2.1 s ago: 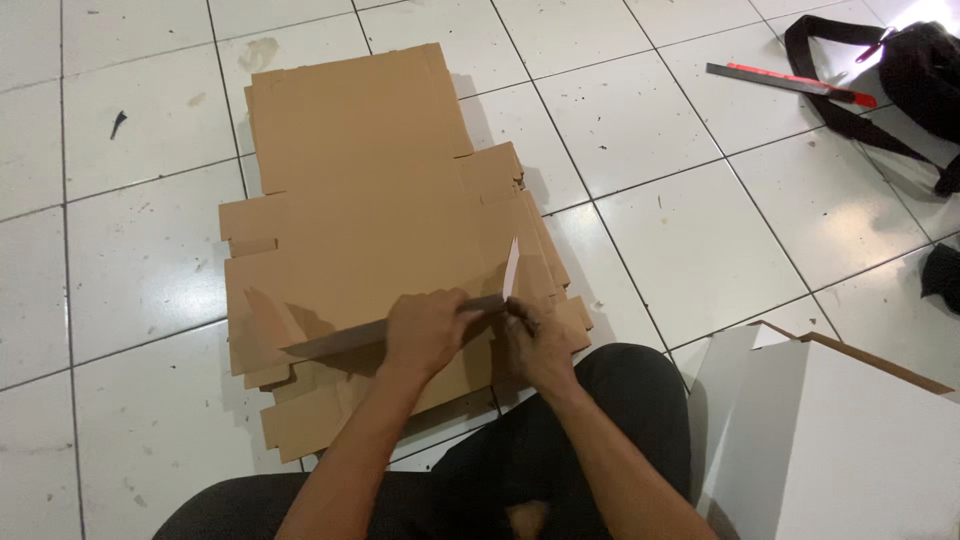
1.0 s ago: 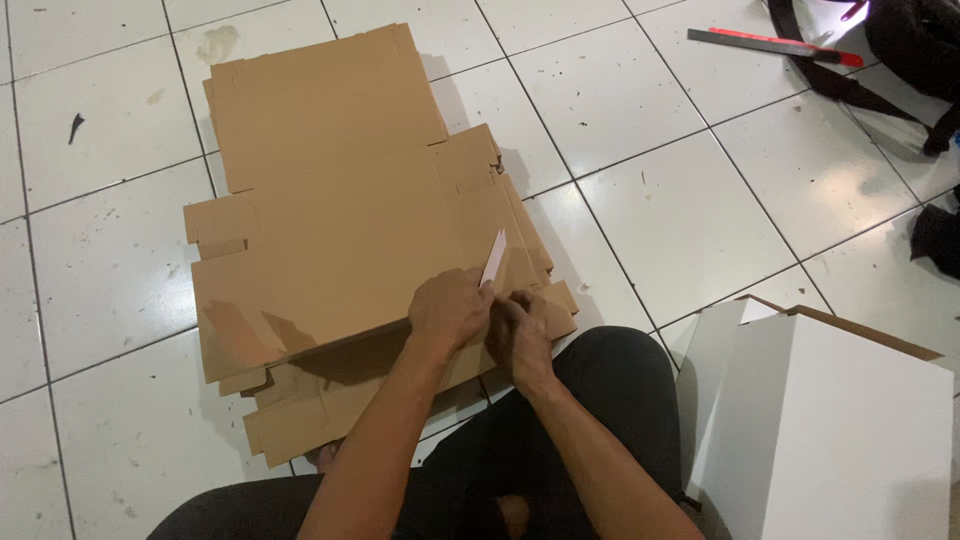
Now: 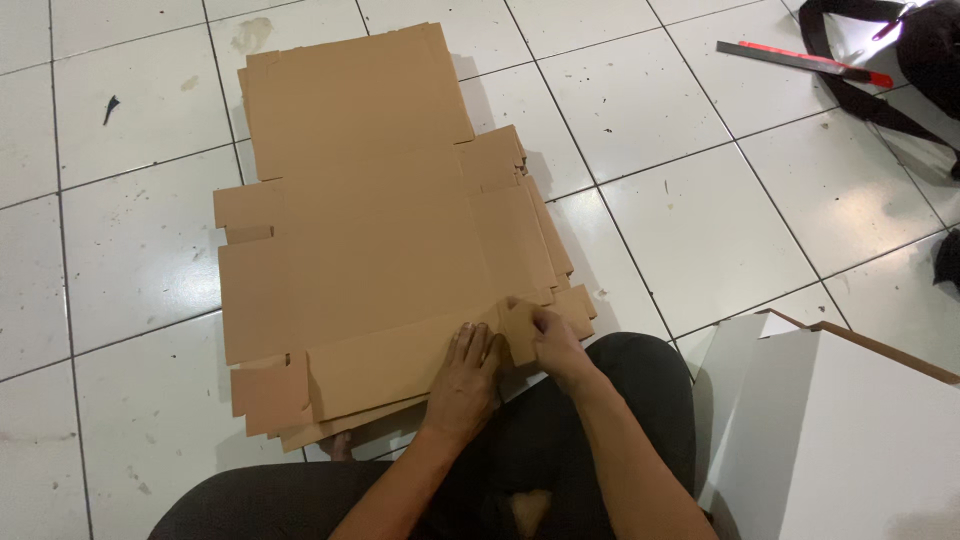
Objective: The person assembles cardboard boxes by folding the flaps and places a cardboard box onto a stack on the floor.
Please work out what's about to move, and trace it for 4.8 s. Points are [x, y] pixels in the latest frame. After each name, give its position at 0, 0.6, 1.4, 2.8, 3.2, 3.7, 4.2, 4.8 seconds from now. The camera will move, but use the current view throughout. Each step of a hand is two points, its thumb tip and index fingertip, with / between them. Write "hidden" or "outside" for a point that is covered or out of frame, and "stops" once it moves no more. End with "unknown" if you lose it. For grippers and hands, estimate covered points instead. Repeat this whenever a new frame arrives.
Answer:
left hand: [495, 372]/[498, 343] [482, 336]/[479, 328] [470, 306]/[469, 311] [467, 305]/[466, 315] [470, 302]/[465, 317] [470, 301]/[468, 315] stops
right hand: [503, 322]/[494, 313] [507, 326]/[485, 300] [533, 300]/[550, 285] [517, 292]/[511, 291] [518, 289]/[506, 290] [515, 290]/[505, 291] [519, 290]/[518, 284] [522, 289]/[513, 287]

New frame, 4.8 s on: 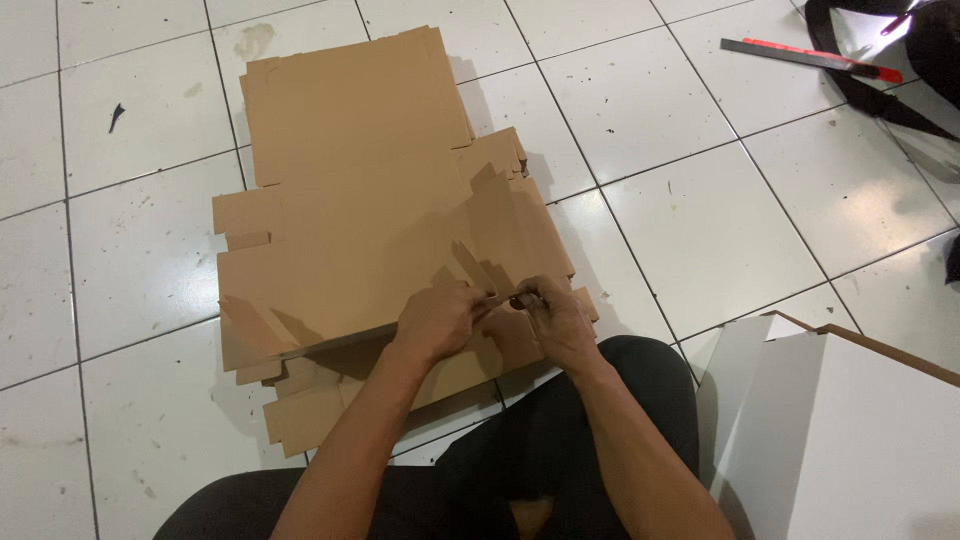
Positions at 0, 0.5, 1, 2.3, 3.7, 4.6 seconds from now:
left hand: [474, 303]/[475, 316] [473, 305]/[477, 315] [467, 309]/[476, 314] [508, 289]/[492, 317] [497, 292]/[490, 305] [496, 286]/[493, 285]

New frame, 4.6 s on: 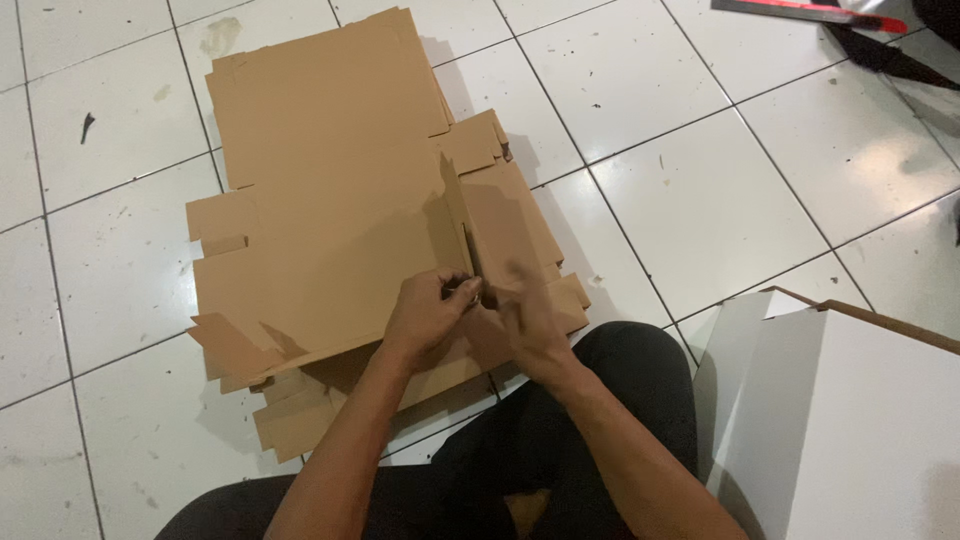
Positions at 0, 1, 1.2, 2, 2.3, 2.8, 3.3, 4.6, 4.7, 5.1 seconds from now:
brown die-cut cardboard box blank: [351, 207] [344, 210] [342, 212] [343, 209] [341, 209] [314, 221] [365, 218] [353, 217] stops
left hand: [474, 281]/[473, 280] [470, 306]/[462, 242] [456, 307]/[477, 263] [454, 312]/[477, 293] [461, 307]/[479, 287] [367, 326]/[323, 280] [325, 345]/[319, 327] [325, 387]/[333, 360] [335, 377]/[333, 358] [355, 366]/[344, 363]
right hand: [492, 298]/[487, 269] [482, 307]/[489, 289] [484, 306]/[483, 294] [477, 316]/[473, 289] [458, 325]/[464, 285] [443, 331]/[474, 271] [518, 283]/[516, 273] [375, 335]/[396, 333] [371, 334]/[392, 333] [380, 335]/[392, 333]

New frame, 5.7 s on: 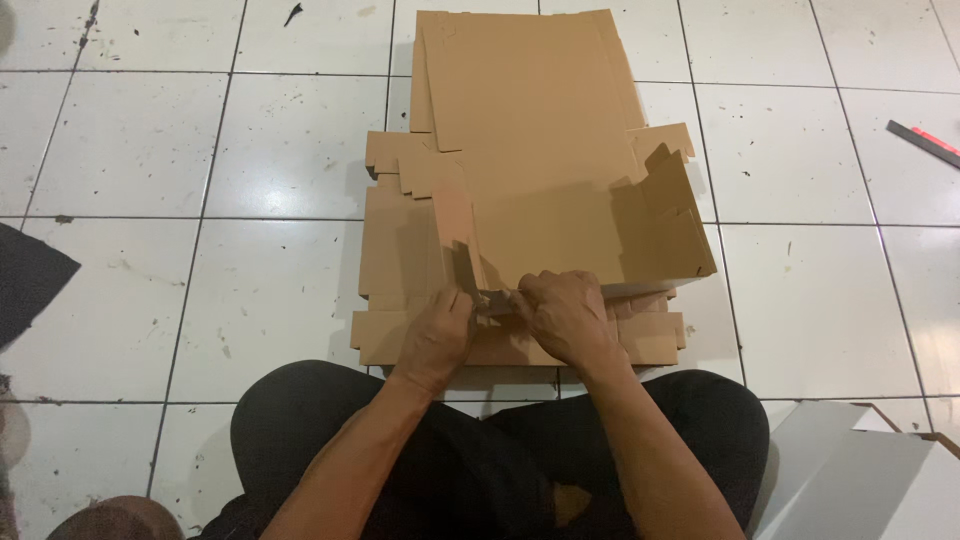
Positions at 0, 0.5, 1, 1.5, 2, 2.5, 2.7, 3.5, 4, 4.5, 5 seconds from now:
left hand: [464, 309]/[462, 317] [481, 313]/[481, 317] [482, 310]/[476, 314] [481, 312]/[476, 316] [459, 314]/[461, 318] [464, 307]/[463, 296] [459, 311]/[449, 298] [478, 313]/[467, 314] [488, 318]/[486, 312] [484, 321]/[481, 320] [469, 319]/[470, 324]
right hand: [516, 294]/[526, 300] [511, 295]/[527, 300] [511, 298]/[525, 302] [514, 303]/[529, 306] [512, 300]/[525, 302] [502, 313]/[517, 308] [506, 304]/[522, 304] stops

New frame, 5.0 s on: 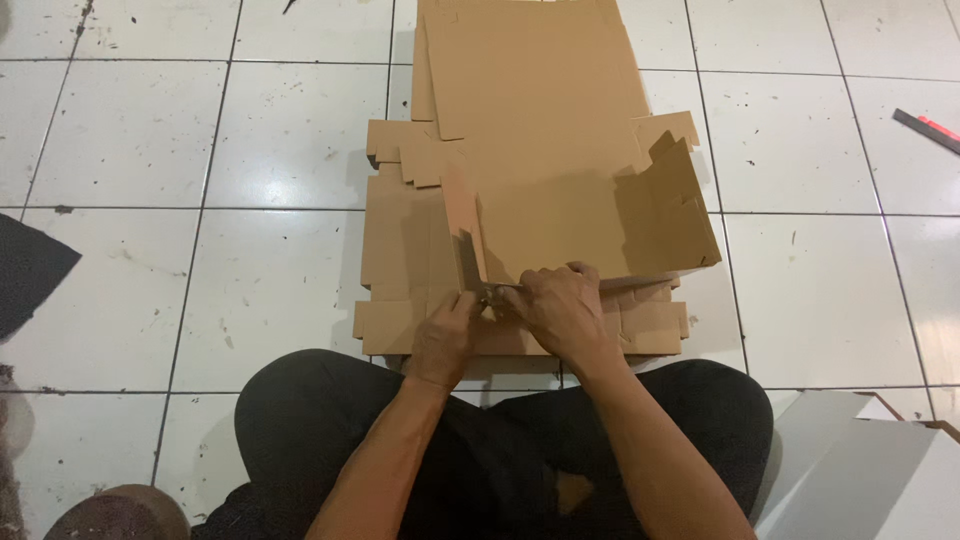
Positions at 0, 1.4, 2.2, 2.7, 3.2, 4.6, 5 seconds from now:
right hand: [506, 287]/[524, 291] [512, 302]/[527, 304] [520, 299]/[530, 303] [520, 299]/[526, 297] [520, 300]/[524, 296] stops

